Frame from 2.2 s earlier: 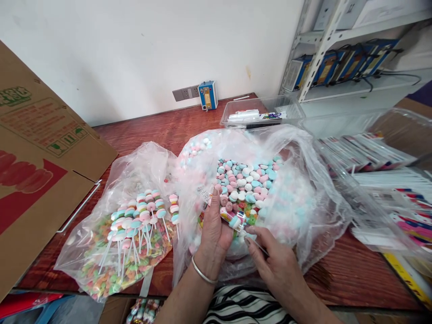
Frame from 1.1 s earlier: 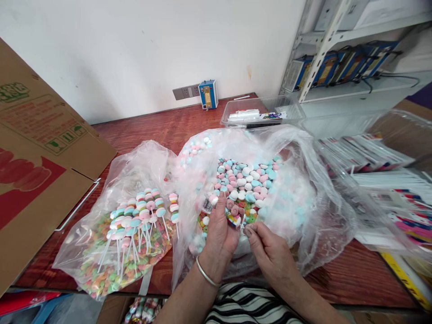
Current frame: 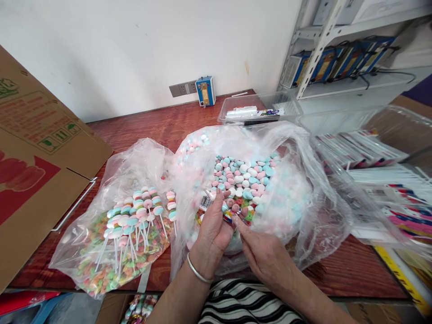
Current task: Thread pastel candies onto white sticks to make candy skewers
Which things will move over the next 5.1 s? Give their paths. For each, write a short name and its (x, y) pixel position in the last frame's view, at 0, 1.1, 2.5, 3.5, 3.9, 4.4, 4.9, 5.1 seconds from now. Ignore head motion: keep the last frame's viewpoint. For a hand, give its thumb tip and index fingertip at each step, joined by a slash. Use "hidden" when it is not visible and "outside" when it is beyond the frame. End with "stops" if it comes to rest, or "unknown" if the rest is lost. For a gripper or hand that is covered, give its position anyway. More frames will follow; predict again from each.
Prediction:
pastel candy skewer in printed wrapper: (225, 215) (229, 194) (236, 204) (240, 199) (254, 211) (265, 198) (248, 197) (244, 205)
left hand: (221, 187)/(229, 191) (228, 193)/(236, 191) (238, 215)/(243, 214) (250, 215)/(256, 220) (255, 224)/(264, 219) (210, 214)/(213, 208) (245, 217)/(248, 211) (247, 216)/(255, 211)
right hand: (245, 239)/(230, 216) (248, 234)/(238, 207) (245, 219)/(242, 226) (251, 221)/(248, 228) (255, 223)/(249, 221) (265, 224)/(265, 224) (259, 228)/(256, 232) (257, 234)/(257, 243)

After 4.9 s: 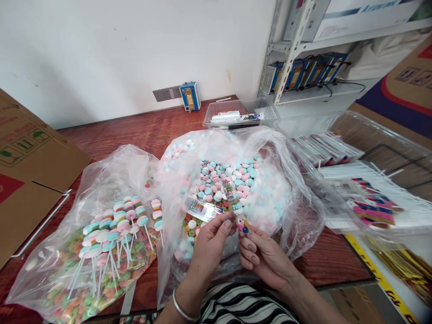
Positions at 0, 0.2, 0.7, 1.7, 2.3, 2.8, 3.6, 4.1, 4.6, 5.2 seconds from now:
pastel candy skewer in printed wrapper: (233, 200) (229, 207) (229, 209) (232, 212) (225, 206) (208, 205) (203, 214) (236, 219) (237, 215) (237, 206)
gold twist tie: hidden hidden hidden hidden hidden hidden hidden hidden (301, 263) (231, 220)
left hand: (230, 220)/(234, 213) (232, 219)/(240, 213) (236, 224)/(242, 226) unknown
right hand: (244, 229)/(242, 233) (242, 235)/(243, 244) (237, 237)/(238, 248) (236, 235)/(235, 246) (234, 238)/(231, 247) (230, 233)/(227, 228) (271, 286)/(273, 297) (301, 279)/(299, 285) (301, 265)/(306, 280) (235, 221)/(236, 232)

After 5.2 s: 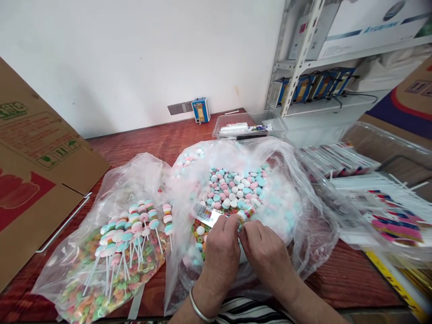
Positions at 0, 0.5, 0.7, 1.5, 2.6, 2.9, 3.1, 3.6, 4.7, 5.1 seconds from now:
pastel candy skewer in printed wrapper: (246, 213) (238, 200) (245, 202) (251, 249) (258, 269) (124, 293) outside hidden hidden hidden
clear printed candy wrapper: (208, 216) (208, 216) (208, 216) (208, 216) (208, 216) (208, 216) (208, 216) (215, 219) (217, 219) (217, 223)
gold twist tie: (240, 227) (237, 215) (240, 217) (234, 234) hidden hidden hidden hidden hidden hidden
left hand: (234, 225)/(240, 217) (237, 214)/(237, 218) (238, 218)/(240, 216) (234, 220)/(244, 222) (264, 276)/(269, 235) (162, 254)/(164, 246) outside (146, 314)/(144, 320) (220, 244)/(222, 240) (231, 244)/(235, 240)
right hand: (244, 228)/(246, 239) (241, 218)/(241, 219) (244, 217)/(243, 223) (238, 229)/(242, 234) (239, 243)/(235, 255) (241, 224)/(239, 234) (244, 218)/(246, 228) (235, 227)/(232, 225) (226, 219)/(230, 223) (235, 210)/(229, 199)

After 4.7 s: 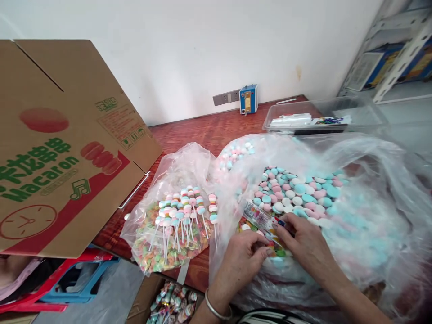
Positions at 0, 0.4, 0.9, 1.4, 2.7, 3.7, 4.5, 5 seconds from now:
clear printed candy wrapper: (265, 221) (269, 226) (292, 228) (294, 232) (289, 228) (268, 229) (221, 231) (230, 232)
clear printed candy wrapper: hidden hidden hidden hidden hidden (282, 230) (252, 217) (252, 217)
left hand: (269, 250)/(272, 246) (287, 256)/(291, 252) (299, 232)/(298, 228) (292, 224)/(281, 217) (272, 216)/(267, 221) (258, 219)/(258, 226) (229, 223)/(229, 223) (241, 221)/(237, 221)
right hand: (275, 224)/(280, 230) (294, 219)/(285, 204) (324, 240)/(319, 228) (314, 233)/(329, 259) (329, 237)/(306, 241) (307, 250)/(300, 229) (245, 248)/(237, 230) (254, 245)/(244, 235)

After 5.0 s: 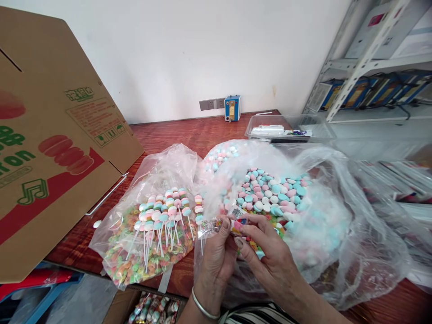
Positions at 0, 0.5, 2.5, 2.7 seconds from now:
clear printed candy wrapper: (221, 227) (222, 224) (208, 216) (215, 220)
pastel candy skewer: hidden hidden (260, 232) (268, 238)
left hand: (229, 219)/(225, 219) (228, 217)/(228, 219) (214, 210)/(212, 211) (224, 212)/(220, 213)
right hand: (242, 240)/(233, 230) (243, 243)/(239, 227) (307, 264)/(303, 279) (318, 277)/(308, 275)

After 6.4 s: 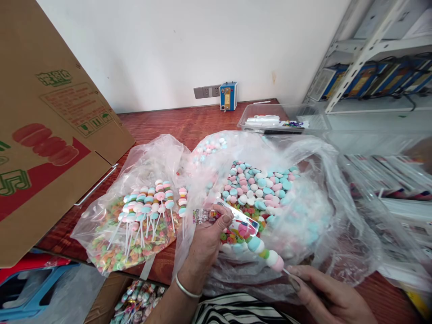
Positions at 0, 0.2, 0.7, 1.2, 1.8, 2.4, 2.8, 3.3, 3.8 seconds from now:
clear printed candy wrapper: (207, 216) (214, 209) (220, 202) (222, 205) (230, 208) (226, 201) (234, 200) (226, 202) (226, 204)
pastel candy skewer: (256, 245) (245, 237) (238, 223) (237, 223) (239, 221) (233, 210) (239, 212) (234, 217) (233, 212)
left hand: (230, 213)/(227, 217) (227, 206)/(227, 207) (221, 193)/(232, 202) (227, 199)/(237, 205) (228, 197)/(239, 206) (224, 191)/(234, 191) (245, 198)/(249, 202) (224, 184)/(232, 187) (234, 192)/(233, 188)
right hand: (289, 281)/(278, 275) (274, 270)/(267, 263) (261, 243)/(254, 259) (256, 249)/(252, 249) (256, 246)/(252, 241) (259, 249)/(253, 253) (258, 245)/(252, 251) (258, 246)/(256, 262) (261, 247)/(260, 262)

